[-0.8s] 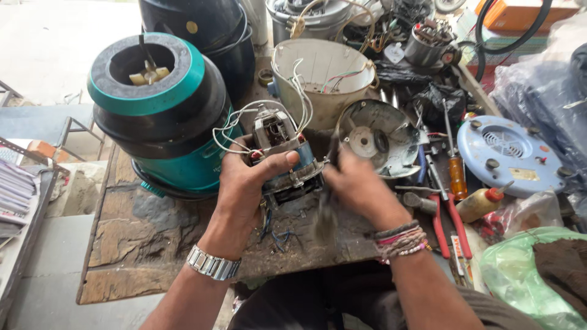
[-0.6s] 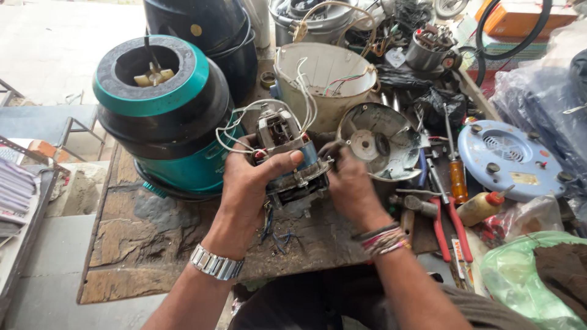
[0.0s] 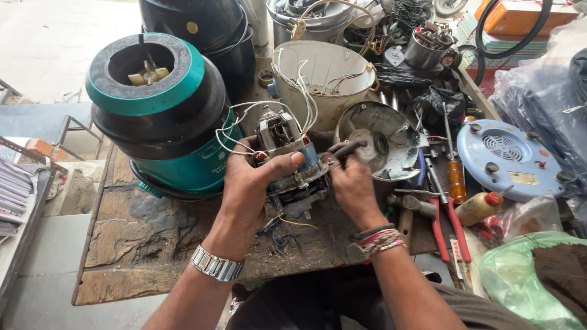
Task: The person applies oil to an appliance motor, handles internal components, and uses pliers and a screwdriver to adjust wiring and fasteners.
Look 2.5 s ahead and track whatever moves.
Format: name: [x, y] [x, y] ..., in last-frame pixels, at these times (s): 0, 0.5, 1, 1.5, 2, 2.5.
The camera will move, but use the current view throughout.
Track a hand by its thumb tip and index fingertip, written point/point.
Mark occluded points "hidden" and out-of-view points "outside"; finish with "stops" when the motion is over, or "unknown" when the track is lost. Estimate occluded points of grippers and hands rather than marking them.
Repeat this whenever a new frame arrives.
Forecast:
dark-handled cleaning brush: [338, 157] [341, 182] [320, 195] [331, 187] [335, 191] hidden
shiny bowl-shaped motor cover: [378, 140] [378, 140] [378, 140] [408, 145] [403, 141] [403, 141]
right hand: [329, 155]/[332, 151] [333, 159]/[350, 147] [323, 202]/[321, 187] [335, 192]/[323, 172] [326, 216]/[320, 208] [317, 218]/[307, 204]

